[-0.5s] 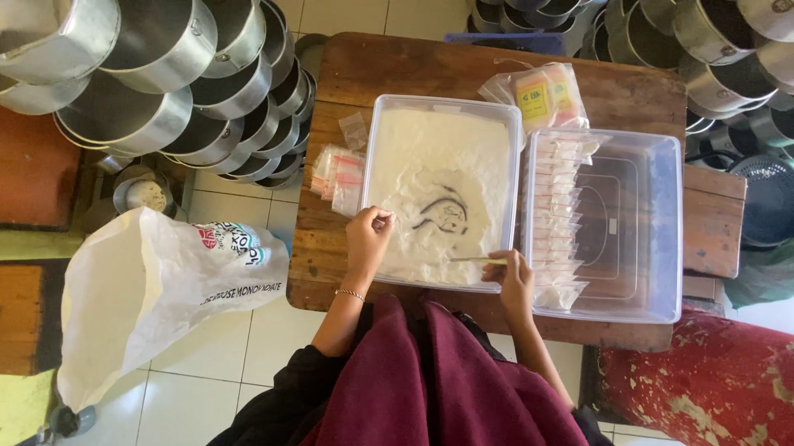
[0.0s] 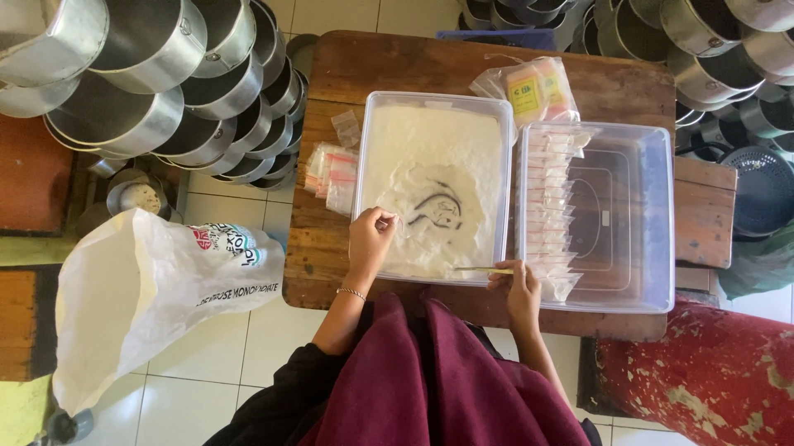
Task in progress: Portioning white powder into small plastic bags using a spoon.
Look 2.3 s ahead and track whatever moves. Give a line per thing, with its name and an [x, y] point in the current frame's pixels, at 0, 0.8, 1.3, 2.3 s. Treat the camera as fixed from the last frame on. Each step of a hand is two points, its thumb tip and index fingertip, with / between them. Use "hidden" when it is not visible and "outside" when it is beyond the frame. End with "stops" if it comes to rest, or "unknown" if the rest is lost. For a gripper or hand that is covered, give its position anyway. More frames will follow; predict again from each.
metal spoon: [479, 269] [456, 233] [439, 216] [430, 215]
small clear plastic bag: [387, 221] [399, 227] [404, 218] [413, 217]
left hand: [397, 223]/[393, 222] [406, 228]/[402, 227] [408, 219]/[405, 220] [419, 223]/[419, 220]
right hand: [525, 262]/[499, 266] [515, 223]/[489, 229] [468, 202]/[454, 212] [436, 214]/[437, 212]

